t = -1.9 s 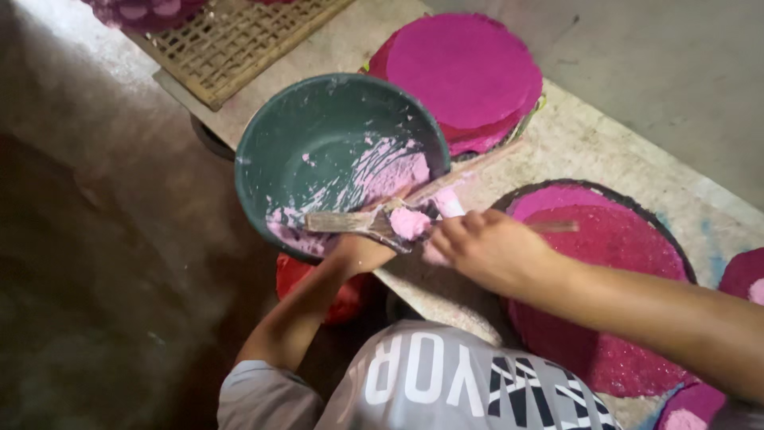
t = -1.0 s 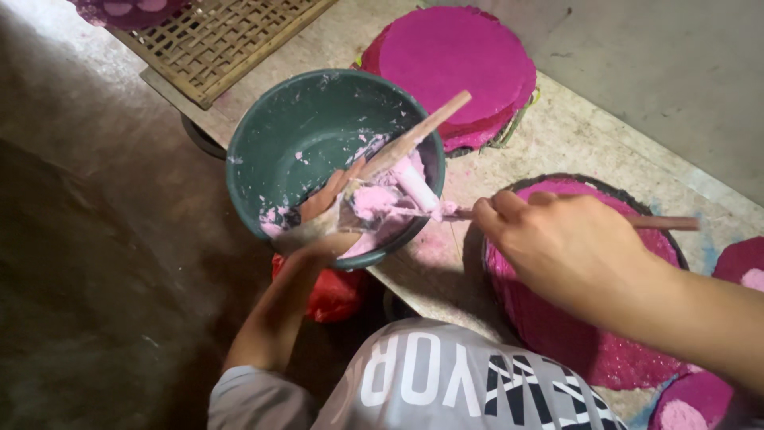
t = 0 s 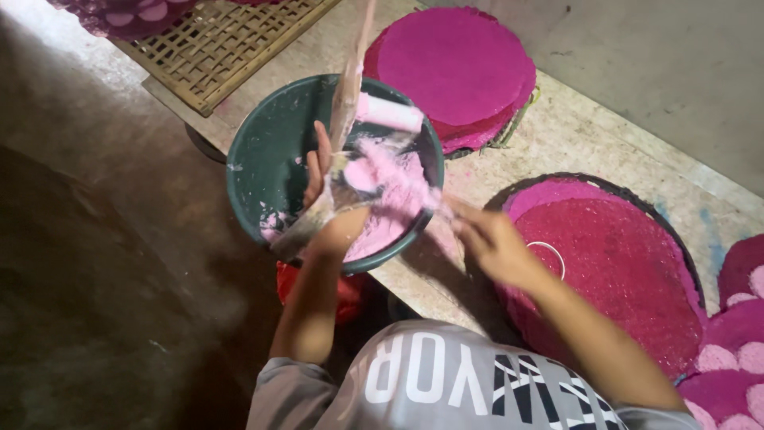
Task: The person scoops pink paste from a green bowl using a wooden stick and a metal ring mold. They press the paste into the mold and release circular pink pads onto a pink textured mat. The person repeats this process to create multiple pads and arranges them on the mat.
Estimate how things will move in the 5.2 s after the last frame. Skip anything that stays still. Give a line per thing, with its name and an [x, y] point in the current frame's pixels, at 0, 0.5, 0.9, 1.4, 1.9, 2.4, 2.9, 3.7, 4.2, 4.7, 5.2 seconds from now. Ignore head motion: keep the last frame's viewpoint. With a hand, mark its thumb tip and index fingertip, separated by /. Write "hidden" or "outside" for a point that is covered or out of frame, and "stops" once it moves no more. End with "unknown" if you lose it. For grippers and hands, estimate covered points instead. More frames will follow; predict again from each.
wooden press base with brass barrel: [346, 189] [325, 183] [333, 189] [370, 169] [325, 156] [422, 242] [486, 302] [574, 286] [552, 225] [558, 228] [537, 227]
wooden press handle with white plunger: [347, 102] [379, 109] [384, 94] [382, 75] [314, 84] [502, 176] [571, 346] [623, 278] [580, 208] [583, 213] [563, 213]
wooden stick: [454, 213] [496, 154] [486, 147] [437, 168] [415, 183] [415, 172] [416, 161] stops
left hand: [370, 166]/[342, 133] [351, 202]/[352, 175] [357, 226]/[359, 226] [404, 196]/[405, 192] [358, 177]/[353, 161] [440, 297]/[443, 268] [500, 332]/[520, 293] [522, 169]/[589, 167] [497, 140]/[511, 146] [507, 150]/[519, 155] [496, 142]/[507, 151]
right hand: [451, 231]/[434, 201] [503, 184]/[490, 148] [506, 169]/[490, 138] [452, 195]/[451, 171] [438, 201]/[427, 175] [526, 160]/[460, 141] [586, 353]/[591, 315] [649, 313]/[600, 342] [616, 230]/[595, 278] [613, 231]/[617, 279] [589, 233]/[588, 277]

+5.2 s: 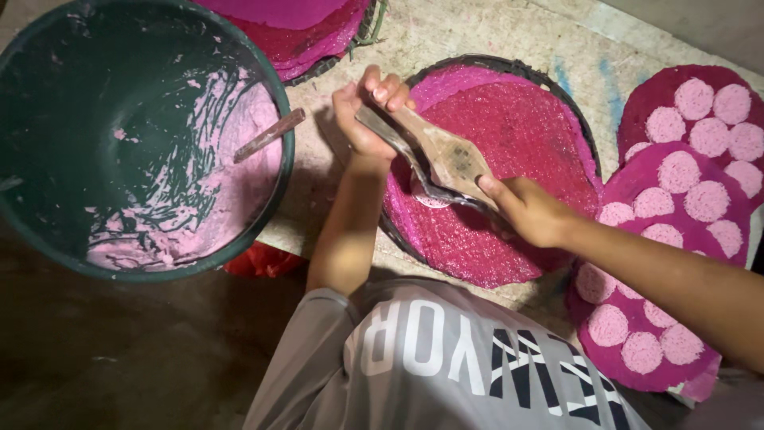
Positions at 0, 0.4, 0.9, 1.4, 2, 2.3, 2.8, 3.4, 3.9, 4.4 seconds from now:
wooden press base with brass barrel: [432, 185] [444, 173] [436, 175] [565, 217] [589, 220] [588, 223] [590, 223] [606, 236] [590, 231] [591, 230]
wooden press handle with white plunger: [456, 160] [468, 148] [477, 168] [615, 236] [641, 240] [640, 244] [640, 245] [658, 257] [645, 253] [646, 250]
left hand: [352, 87]/[370, 96] [367, 75]/[384, 82] [392, 111]/[420, 94] [419, 222]/[434, 199] [435, 222]/[419, 144] [437, 222]/[423, 149] [456, 207]/[449, 161] [437, 176]/[436, 176] [414, 186]/[421, 184] [439, 223]/[424, 147]
right hand: [490, 177]/[500, 220] [505, 166]/[517, 210] [508, 198]/[489, 200] [615, 284]/[562, 248] [627, 296]/[580, 249] [626, 301]/[581, 251] [625, 300]/[576, 253] [637, 310]/[598, 259] [626, 310]/[586, 255] [626, 310]/[591, 253]

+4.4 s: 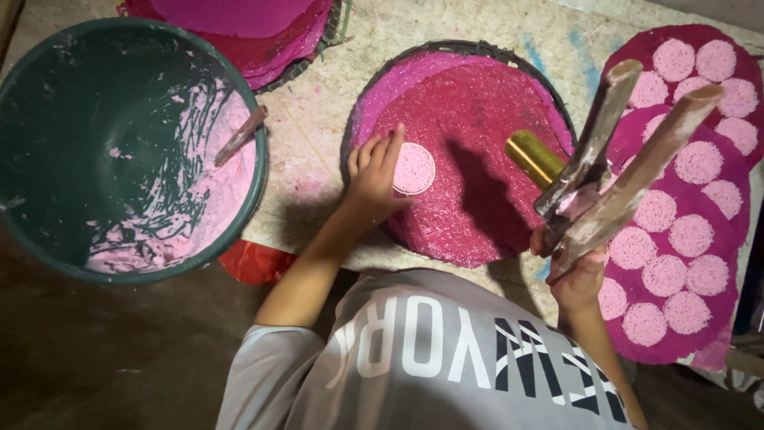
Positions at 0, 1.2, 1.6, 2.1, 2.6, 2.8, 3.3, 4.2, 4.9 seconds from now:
wooden press base with brass barrel: [563, 191] [580, 196] [579, 206] [590, 205] [586, 201] [578, 198] [508, 166] [435, 163] [443, 160]
wooden press handle with white plunger: [617, 203] [628, 213] [629, 219] [640, 226] [632, 220] [624, 220] [545, 174] [448, 140] [459, 138]
thin ring mold: [409, 168] [443, 135] [443, 135] [443, 135] [443, 135] [443, 135] [434, 156] [413, 168] [413, 168]
round black tray with red and pink mats: [461, 153] [487, 143] [481, 138] [498, 119] [490, 129] [475, 144] stops
left hand: [421, 203]/[396, 130] [411, 184]/[415, 148] [396, 165]/[344, 134] [420, 218]/[421, 205] [405, 218]/[409, 202] [403, 179]/[407, 158] [434, 171]/[423, 126] [350, 92]/[365, 106] [367, 83]/[379, 99]
right hand: [602, 263]/[568, 215] [623, 260]/[564, 223] [620, 272]/[567, 244] [626, 274]/[571, 248] [623, 271]/[568, 236] [616, 263]/[559, 237] [562, 220]/[516, 231] [481, 144]/[504, 178] [494, 139]/[519, 176]

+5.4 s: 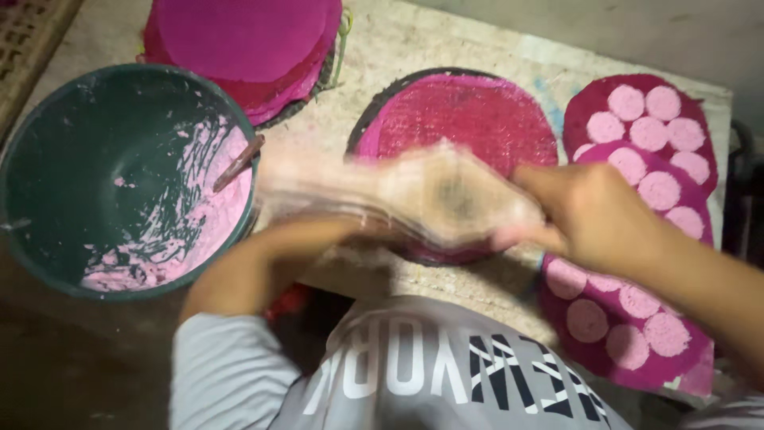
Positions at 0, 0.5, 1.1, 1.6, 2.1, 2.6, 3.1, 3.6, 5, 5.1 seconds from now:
wooden press base with brass barrel: [412, 229] [400, 374] [264, 252] outside [20, 273] [22, 279] [42, 275] [41, 267] outside outside
wooden press handle with white plunger: [448, 195] [455, 376] [303, 208] outside outside outside outside outside [11, 125] [15, 129]
wooden stick: [238, 165] [238, 165] [238, 165] [212, 127] [195, 193] [201, 148] [214, 95] [204, 143] [168, 179] [170, 171]
left hand: [431, 176]/[440, 192] [405, 405]/[425, 370] [263, 280]/[294, 278] [2, 231]/[46, 225] [37, 229]/[68, 225] [48, 233]/[73, 229] [63, 235]/[83, 230] [69, 233]/[84, 228] [42, 180]/[34, 144] [32, 189]/[10, 133]
right hand: [494, 230]/[520, 200] [502, 380]/[496, 361] [336, 154]/[313, 152] [152, 152]/[144, 134] [108, 205]/[101, 201] [137, 162]/[127, 151] [172, 106]/[190, 108] [145, 152]/[155, 150] [65, 206]/[37, 177] [68, 203]/[40, 172]

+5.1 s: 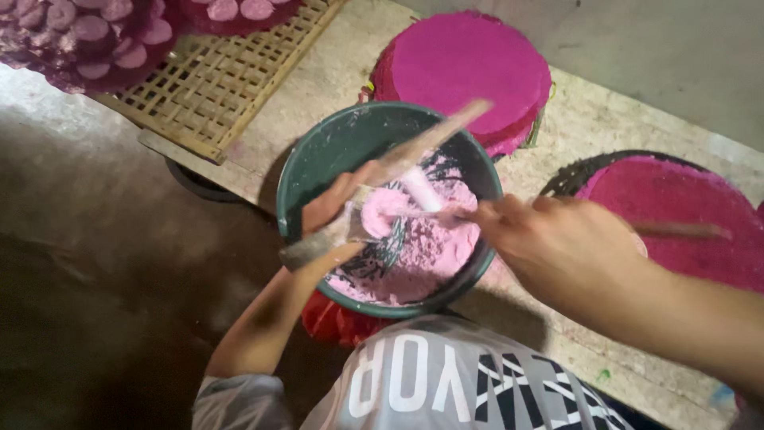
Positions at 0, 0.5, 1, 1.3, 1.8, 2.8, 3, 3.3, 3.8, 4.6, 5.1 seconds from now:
wooden press base with brass barrel: [362, 225] [333, 205] [361, 207] [385, 212] [339, 183] [314, 143] [382, 170] [529, 250] [647, 290] [728, 239] [703, 230]
wooden press handle with white plunger: [400, 160] [374, 138] [401, 146] [423, 159] [361, 96] [336, 74] [425, 84] [715, 183] [759, 308] outside [746, 218]
wooden stick: [543, 222] [555, 206] [562, 226] [488, 234] [426, 211] [477, 210] [493, 185] [492, 198] [491, 219] stops
left hand: [394, 209]/[392, 162] [370, 194]/[365, 168] [393, 204]/[381, 152] [403, 201]/[398, 155] [372, 157]/[341, 111] [349, 157]/[350, 147] [399, 197]/[409, 187] [546, 287]/[560, 271] [664, 307]/[669, 275] [692, 137]/[727, 132] [660, 124]/[683, 129]
right hand: [501, 239]/[471, 207] [541, 229]/[502, 203] [515, 225]/[477, 195] [462, 255]/[455, 218] [435, 226]/[424, 193] [481, 216]/[467, 195] [497, 212]/[497, 171] outside [727, 318]/outside outside/[748, 298] outside/[727, 290]

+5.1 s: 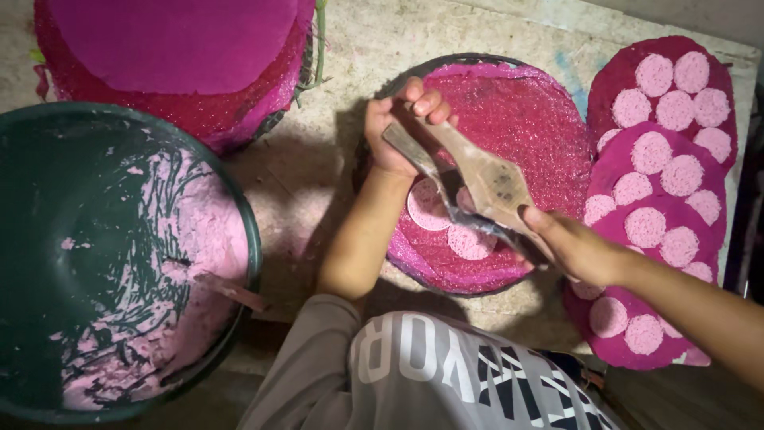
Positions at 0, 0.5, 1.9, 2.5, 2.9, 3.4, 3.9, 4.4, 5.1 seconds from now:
wooden press base with brass barrel: [462, 209] [465, 196] [618, 230] [605, 229] [596, 226] [546, 218] [455, 219] [433, 217] [427, 205]
wooden press handle with white plunger: [495, 185] [513, 183] [654, 293] [648, 287] [633, 287] [601, 248] [494, 194] [456, 192] [454, 186]
thin ring mold: [432, 204] [432, 204] [430, 194] [414, 147] [418, 182] [425, 198] [424, 208] stops
round black tray with red and pink mats: [480, 173] [480, 173] [480, 173] [464, 172] [471, 179] stops
left hand: [384, 95]/[406, 98] [407, 130]/[431, 129] [430, 229]/[425, 156] [353, 171]/[347, 139] [410, 223]/[413, 201] [427, 223]/[427, 199] [363, 119]/[393, 122] [340, 130]/[359, 135] [349, 110]/[365, 118]
right hand: [526, 208]/[507, 249] [542, 217]/[500, 238] [641, 330]/[569, 257] [633, 330]/[565, 261] [626, 326]/[557, 254] [600, 300]/[527, 262] [529, 206]/[508, 250] [489, 206]/[502, 254] [484, 198]/[497, 243]

